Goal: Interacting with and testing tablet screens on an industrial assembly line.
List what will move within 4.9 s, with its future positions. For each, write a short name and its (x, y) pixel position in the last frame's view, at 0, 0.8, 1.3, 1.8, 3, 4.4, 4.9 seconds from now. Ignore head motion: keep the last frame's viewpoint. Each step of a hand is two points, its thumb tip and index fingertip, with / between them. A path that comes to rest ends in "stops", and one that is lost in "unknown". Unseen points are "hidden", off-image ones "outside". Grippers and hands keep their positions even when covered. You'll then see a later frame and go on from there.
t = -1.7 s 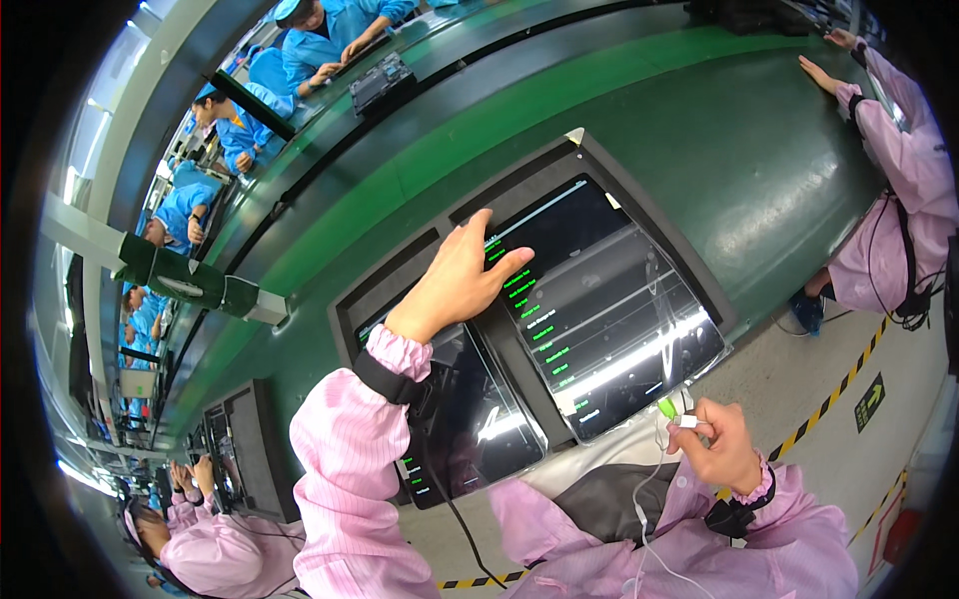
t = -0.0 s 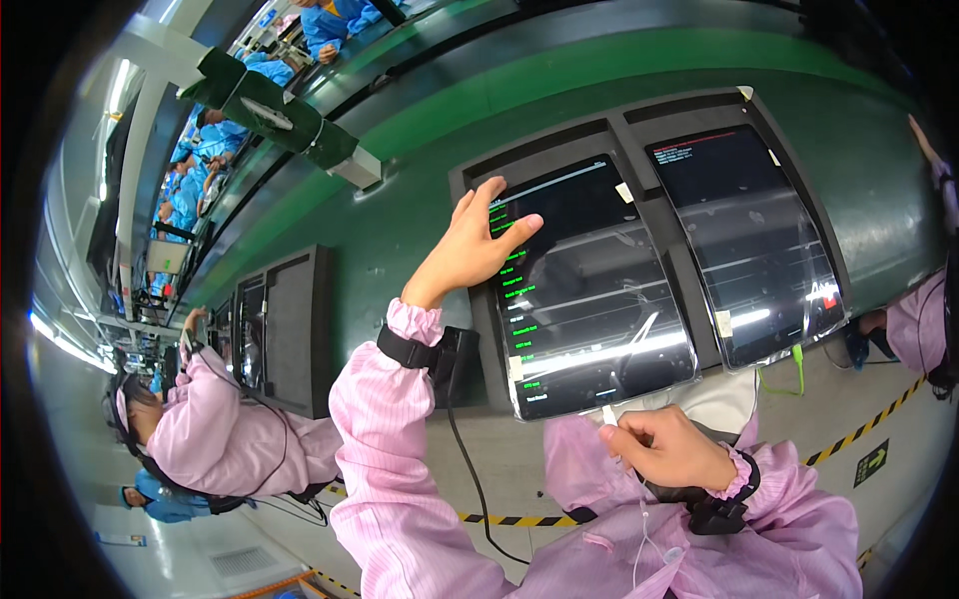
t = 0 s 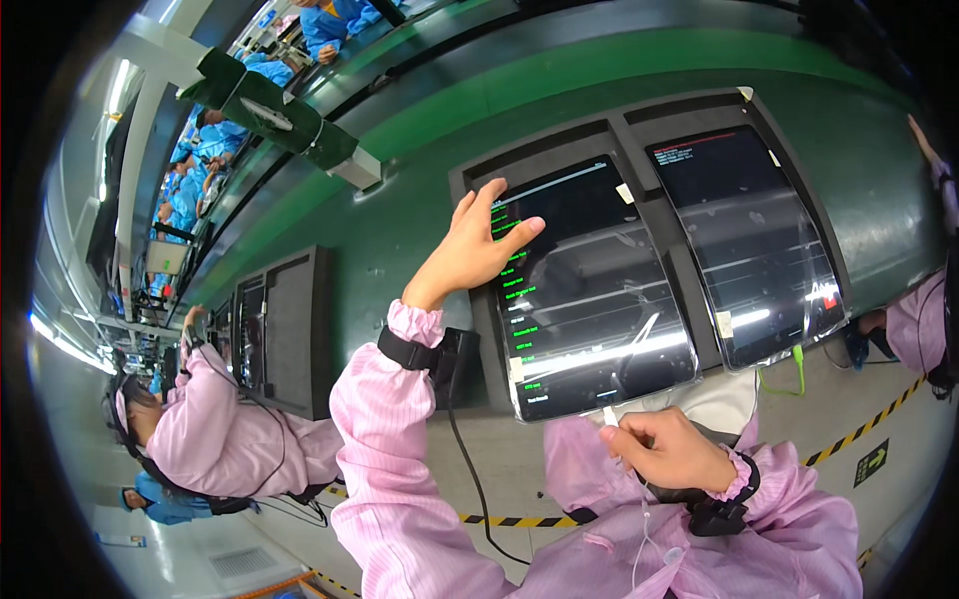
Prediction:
left hand: (535, 225)/(499, 183) (553, 261)/(500, 188) (533, 267)/(492, 189) (536, 375)/(481, 282) (519, 311)/(484, 261) (505, 318)/(482, 264) (535, 364)/(478, 284)
right hand: (609, 437)/(624, 455) (612, 429)/(613, 441) (665, 525)/(646, 514) (653, 493)/(633, 482) (654, 448)/(649, 435) (613, 440)/(615, 441) (611, 438)/(615, 442)

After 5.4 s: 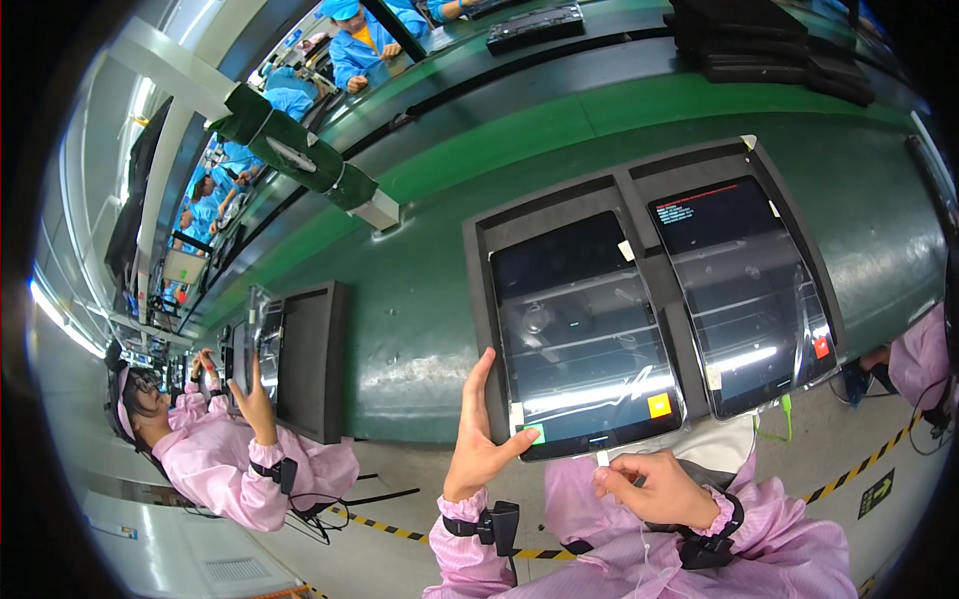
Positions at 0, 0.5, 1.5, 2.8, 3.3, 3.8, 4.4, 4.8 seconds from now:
black foam tray with two tablets: (655, 297) (655, 297) (655, 297) (590, 332) (462, 362) (279, 356) stops
white earphone cable with plug: (602, 461) (601, 462) (795, 421) (825, 353) (664, 404) (645, 367) (782, 330) (781, 335)
green charging cable: (785, 404) (785, 404) (778, 410) (807, 343) (656, 388) (620, 367) (756, 330) (757, 334)
left hand: (545, 439)/(487, 355) (563, 460)/(488, 373) (747, 416)/(752, 327) (428, 432)/(425, 424) (348, 464)/(346, 456) (472, 420)/(455, 407) (707, 222)/(683, 209) (704, 197)/(687, 185)
right hand: (601, 478)/(602, 487) (601, 480)/(603, 489) (777, 426)/(786, 445) (812, 351)/(835, 382) (674, 406)/(693, 423) (626, 379)/(643, 395) (763, 329)/(779, 356) (766, 332)/(783, 361)

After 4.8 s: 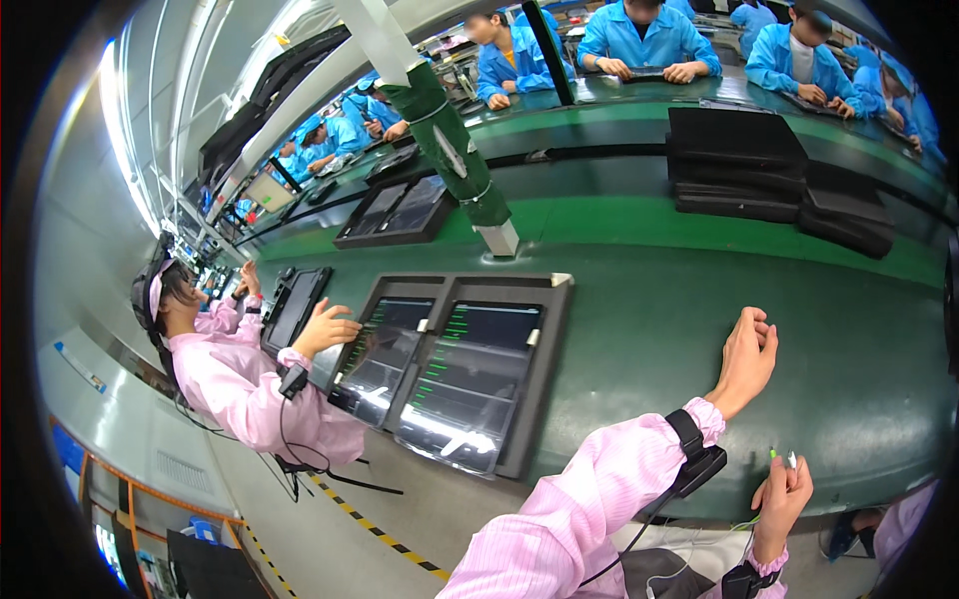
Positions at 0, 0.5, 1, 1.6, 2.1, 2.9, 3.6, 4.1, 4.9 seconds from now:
white earphone cable with plug: (791, 461) (778, 466) (761, 462) (775, 454) (777, 451) (777, 450) (771, 457) (753, 463) (751, 464)
green charging cable: (773, 454) (764, 458) (751, 454) (761, 450) (763, 447) (764, 446) (759, 449) (745, 453) (745, 454)
left hand: (771, 329)/(760, 315) (777, 357)/(771, 344) (768, 362)/(763, 353) (768, 361)/(765, 354) (771, 358)/(766, 352) (770, 358)/(766, 352) (767, 359)/(763, 355) stops
right hand: (780, 455)/(785, 483) (765, 460)/(776, 488) (750, 462)/(761, 489) (761, 456)/(757, 462) (763, 451)/(763, 467) (762, 455)/(757, 452) (758, 457)/(754, 459) (743, 462)/(753, 489) (743, 460)/(754, 489)

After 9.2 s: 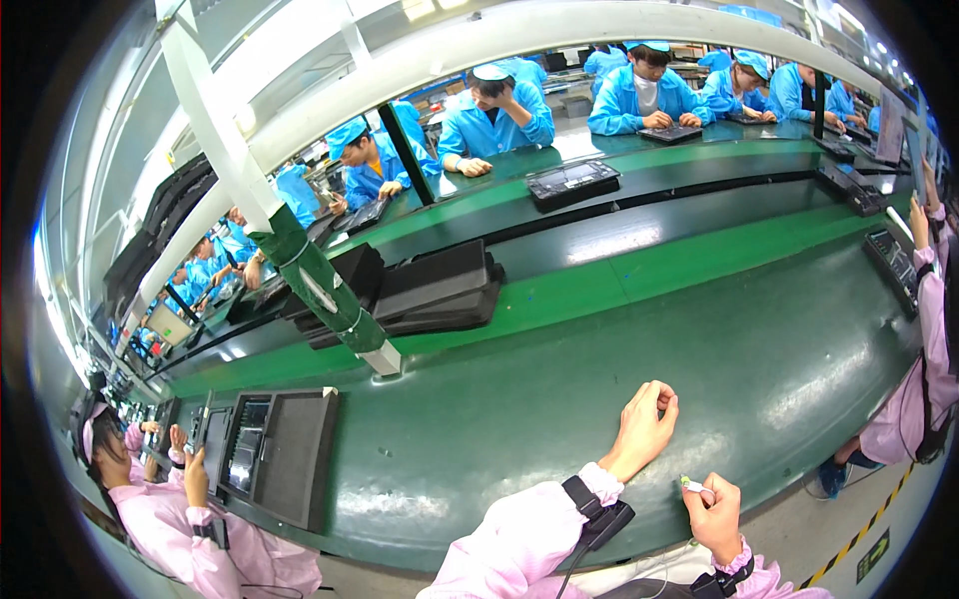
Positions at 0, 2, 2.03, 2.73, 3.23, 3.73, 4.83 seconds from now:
white earphone cable with plug: (695, 487) (691, 488) (691, 488) (682, 491) (677, 492) (678, 493) (705, 482)

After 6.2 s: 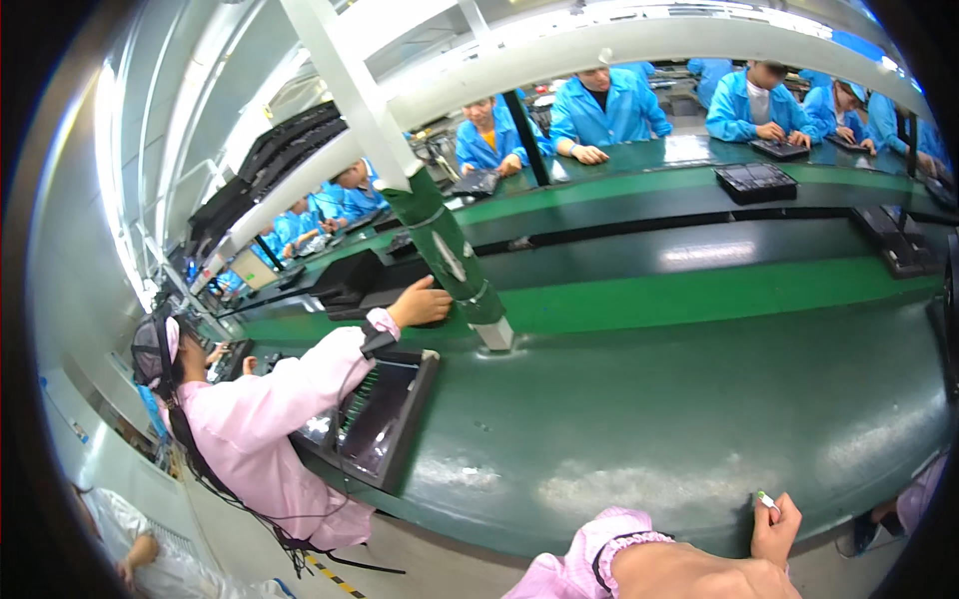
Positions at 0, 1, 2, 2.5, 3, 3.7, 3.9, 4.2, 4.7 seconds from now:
black foam tray with two tablets: hidden hidden (868, 372) (738, 457) (726, 474) stops
white earphone cable with plug: (767, 502) (746, 507) (853, 477) (629, 595) outside (638, 598) (638, 595) (642, 594) (688, 587)
green charging cable: (760, 494) (747, 495) (847, 475) (644, 579) (657, 588) (650, 580) stops
left hand: outside outside (788, 309)/(778, 323) (597, 368)/(615, 389) (600, 382)/(614, 385) (603, 386)/(614, 382) (611, 392)/(613, 383) (622, 399)/(613, 385) (609, 442)/(575, 390)
right hand: (762, 498)/(772, 521) (743, 502)/(755, 525) (839, 483)/(835, 492) outside outside outside outside outside (681, 592)/(688, 592)

